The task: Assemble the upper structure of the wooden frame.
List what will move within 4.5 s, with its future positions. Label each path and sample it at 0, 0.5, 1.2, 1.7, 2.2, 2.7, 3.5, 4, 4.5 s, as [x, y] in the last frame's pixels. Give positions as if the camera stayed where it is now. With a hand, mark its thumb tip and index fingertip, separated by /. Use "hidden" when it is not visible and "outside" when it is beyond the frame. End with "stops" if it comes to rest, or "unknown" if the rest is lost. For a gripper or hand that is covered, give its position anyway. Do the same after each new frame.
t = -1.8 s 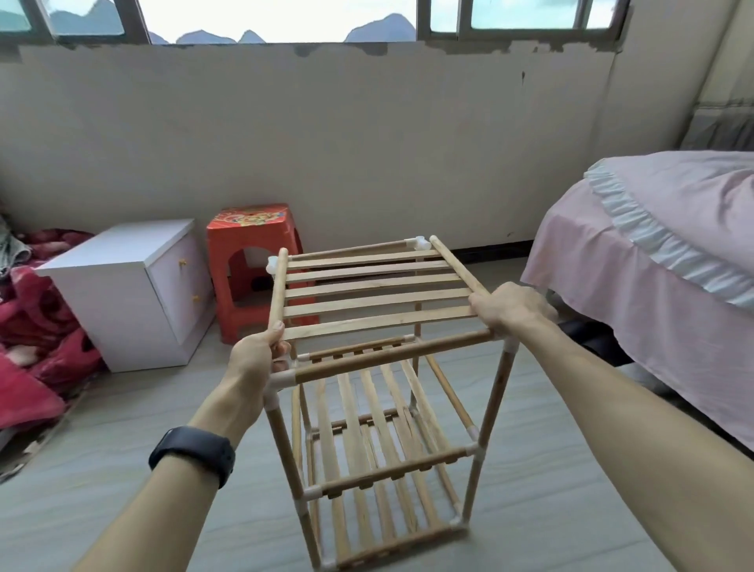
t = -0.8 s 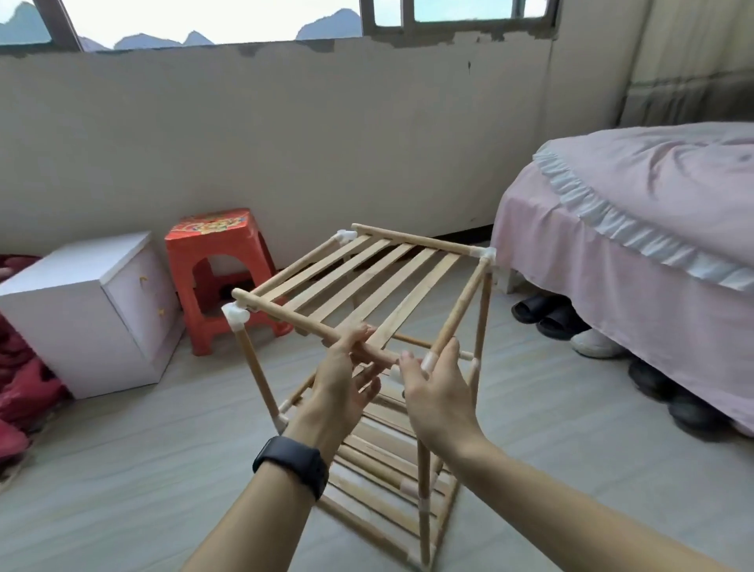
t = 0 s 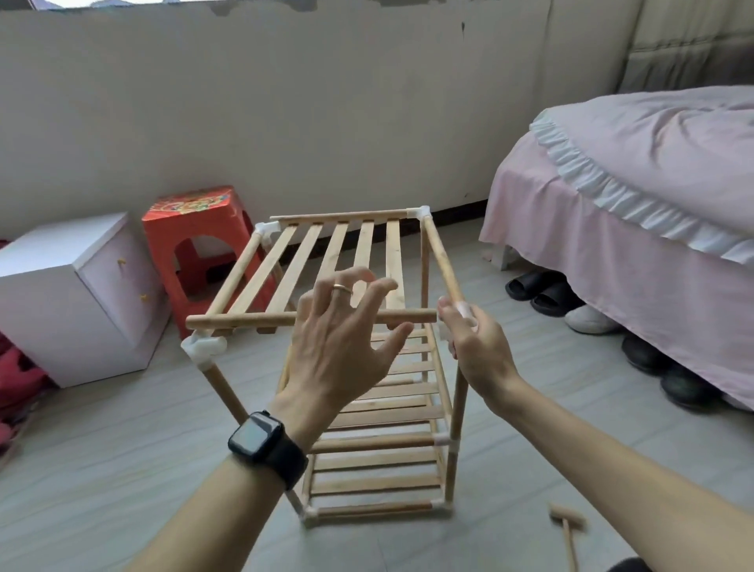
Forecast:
wooden rack frame with white connectors: [368, 389] [370, 382] [366, 384] [369, 386] [364, 385] [365, 395] [372, 402] [363, 399] [344, 395]
slatted wooden shelf panel: [339, 265] [337, 271] [332, 273] [332, 276] [321, 283] [325, 287] [334, 285] [331, 275] [318, 272]
left hand: [409, 331]/[388, 294] [440, 330]/[418, 324] [452, 328]/[444, 310] [465, 327]/[444, 317] [460, 326]/[440, 326] [456, 335]/[436, 318] [364, 317]/[344, 334] [349, 314]/[345, 309] [319, 305]/[289, 280]
right hand: [445, 295]/[439, 319] [455, 282]/[455, 320] [464, 285]/[452, 315] [458, 302]/[454, 338] [463, 298]/[458, 335] [462, 293]/[445, 331] [477, 289]/[452, 322] [468, 288]/[441, 319] [368, 332]/[361, 297]

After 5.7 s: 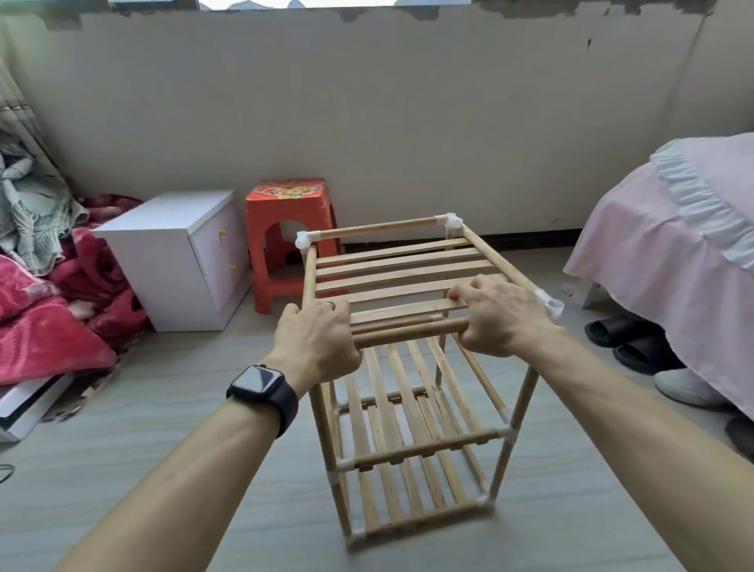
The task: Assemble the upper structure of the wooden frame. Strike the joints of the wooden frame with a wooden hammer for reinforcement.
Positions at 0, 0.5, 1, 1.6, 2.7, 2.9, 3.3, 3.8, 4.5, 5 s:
wooden rack frame with white connectors: [415, 389] [413, 387] [439, 399] [447, 400] [465, 414] [455, 413] [454, 410] [461, 414] [460, 415] [467, 408]
slatted wooden shelf panel: [403, 281] [407, 277] [458, 281] [456, 290] [480, 299] [476, 298] [477, 294] [487, 292] [487, 291] [486, 282]
left hand: [352, 334]/[345, 321] [359, 326]/[349, 322] [373, 302]/[387, 315] [390, 318]/[397, 323] [377, 321]/[378, 337] [373, 319]/[372, 335] [386, 339]/[387, 347] [384, 336]/[380, 339] [381, 331]/[379, 337] [421, 332]/[422, 350]
right hand: [452, 326]/[449, 299] [462, 326]/[459, 300] [558, 326]/[551, 274] [482, 324]/[479, 336] [392, 368]/[389, 348] [394, 358]/[394, 346] [408, 349]/[405, 333] [417, 348]/[410, 332] [420, 344]/[411, 330] [461, 361]/[448, 349]

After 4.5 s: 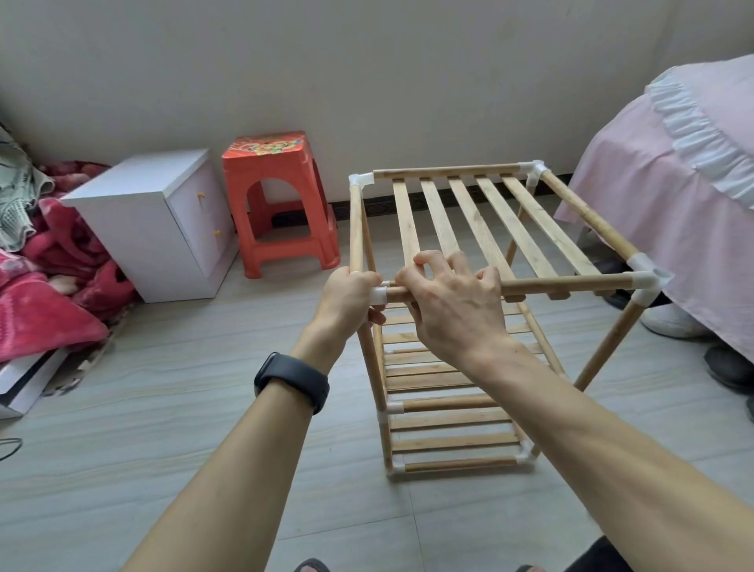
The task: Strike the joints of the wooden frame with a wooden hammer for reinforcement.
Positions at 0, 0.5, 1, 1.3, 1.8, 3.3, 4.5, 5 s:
wooden rack frame with white connectors: [457, 351] [464, 345] [485, 333] [484, 322] [476, 321] [474, 329] [470, 329] [467, 330]
slatted wooden shelf panel: [481, 228] [480, 218] [501, 208] [498, 207] [486, 205] [479, 216] [483, 218] [477, 220]
left hand: [374, 276]/[373, 282] [415, 272]/[417, 292] [386, 208]/[381, 205] [371, 211]/[352, 197] [387, 239]/[353, 239] [452, 290]/[447, 264] [548, 274]/[521, 267] [549, 281]/[521, 273]
right hand: [414, 286]/[405, 273] [456, 299]/[442, 290] [552, 249]/[552, 232] [458, 284]/[464, 276] [534, 282]/[518, 268] [470, 308]/[508, 305] [592, 266]/[567, 290] [582, 263]/[559, 290]

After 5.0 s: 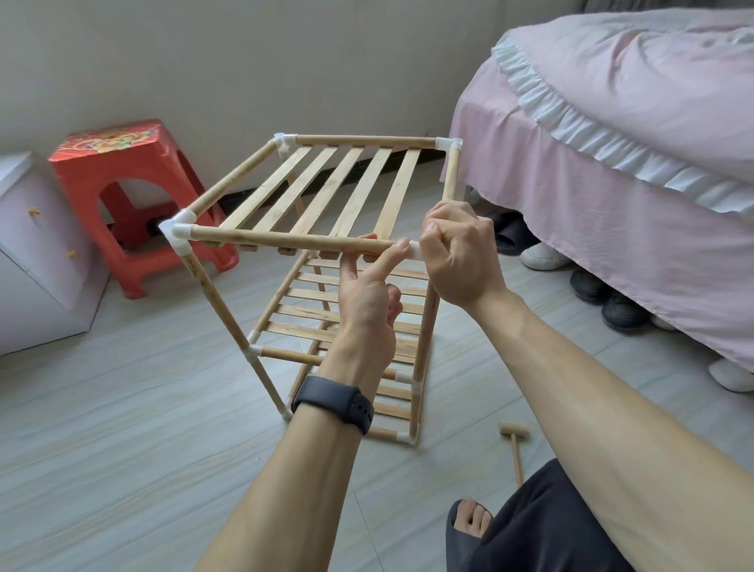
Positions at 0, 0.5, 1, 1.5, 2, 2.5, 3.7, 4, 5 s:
wooden rack frame with white connectors: [344, 307] [334, 309] [325, 322] [312, 325] [311, 322] [302, 322] [296, 318] [286, 318] [281, 307]
slatted wooden shelf panel: [330, 192] [322, 189] [288, 198] [260, 203] [256, 200] [251, 199] [251, 196] [239, 193] [242, 184]
left hand: [408, 243]/[384, 239] [335, 224]/[300, 215] [252, 305]/[258, 237] [213, 285]/[204, 247] [208, 271]/[199, 250] [192, 260]/[170, 254] [177, 257]/[171, 239] [239, 270]/[234, 219] [313, 220]/[311, 205]
right hand: [434, 220]/[423, 249] [405, 215]/[391, 253] [371, 267]/[358, 220] [349, 244]/[334, 208] [338, 234]/[338, 214] [340, 232]/[339, 220] [341, 226]/[338, 212] [313, 213]/[297, 196] [321, 188]/[323, 219]

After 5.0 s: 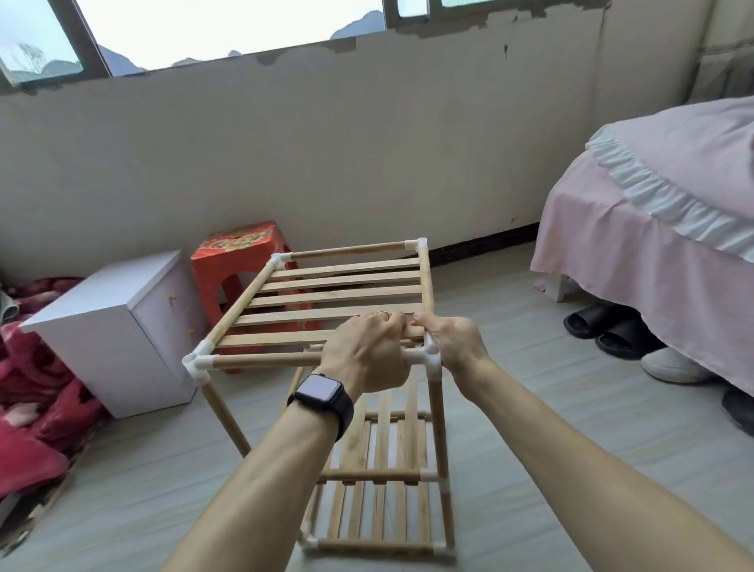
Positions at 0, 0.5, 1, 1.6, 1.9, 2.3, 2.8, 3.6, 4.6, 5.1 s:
wooden rack frame with white connectors: [359, 407] [354, 403] [354, 403] [354, 403] [354, 403] [354, 389] stops
small wooden mallet: outside outside outside [554, 485] [494, 391] [426, 375] [424, 317] [421, 367] [388, 345] [389, 341]
left hand: [402, 343]/[401, 326] [511, 479]/[544, 442] outside [480, 504]/[478, 491] [397, 399]/[403, 386] [359, 397]/[364, 329] [355, 400]/[359, 328] [359, 403]/[360, 333] [363, 395]/[358, 334] [364, 397]/[360, 335]
right hand: [412, 310]/[412, 338] [575, 477]/[576, 476] outside [553, 480]/[543, 488] [501, 367]/[488, 372] [463, 344]/[454, 345] [476, 292]/[461, 275] [464, 337]/[465, 356] [431, 309]/[437, 320] [434, 309]/[436, 321]

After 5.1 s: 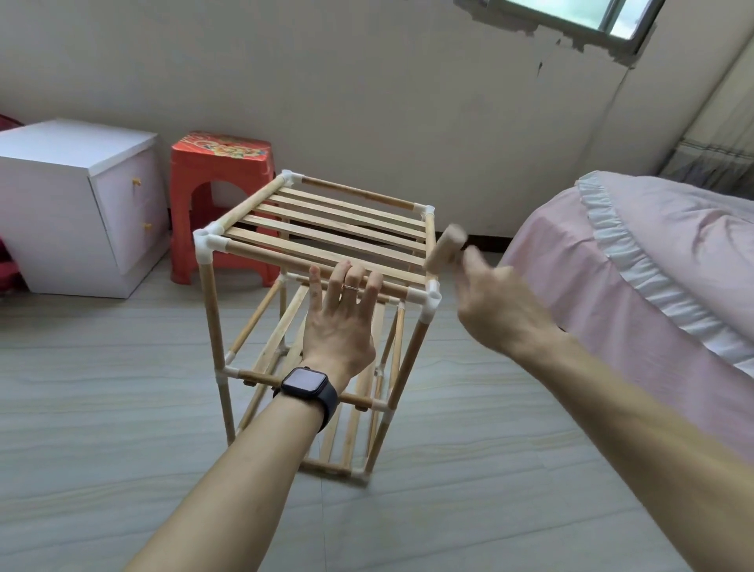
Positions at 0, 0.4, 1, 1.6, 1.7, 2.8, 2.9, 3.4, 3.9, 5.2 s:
wooden rack frame with white connectors: [320, 328] [321, 327] [321, 329] [323, 330] [321, 332] [337, 367] [339, 368] [339, 364] [328, 364] [328, 373]
slatted wooden shelf panel: [332, 230] [332, 229] [334, 228] [336, 230] [336, 229] [349, 255] [353, 255] [334, 258] [327, 253] [333, 258]
small wooden mallet: [462, 259] [469, 249] [483, 239] [456, 288] [461, 277] [529, 322] [538, 316] [530, 301] [565, 244] [526, 296]
left hand: [359, 325]/[377, 268] [357, 327]/[376, 268] [359, 330]/[377, 268] [358, 328]/[378, 270] [365, 327]/[379, 273] [267, 320]/[292, 286] [321, 334]/[346, 283] [456, 312]/[445, 302] [421, 312]/[432, 301] [450, 337]/[422, 333]
right hand: [459, 262]/[457, 273] [464, 243]/[462, 258] [473, 248]/[468, 256] [452, 288]/[448, 290] [457, 272]/[458, 284] [521, 311]/[509, 317] [532, 308]/[518, 308] [543, 305]/[535, 318] [573, 272]/[557, 286] [532, 310]/[509, 323]

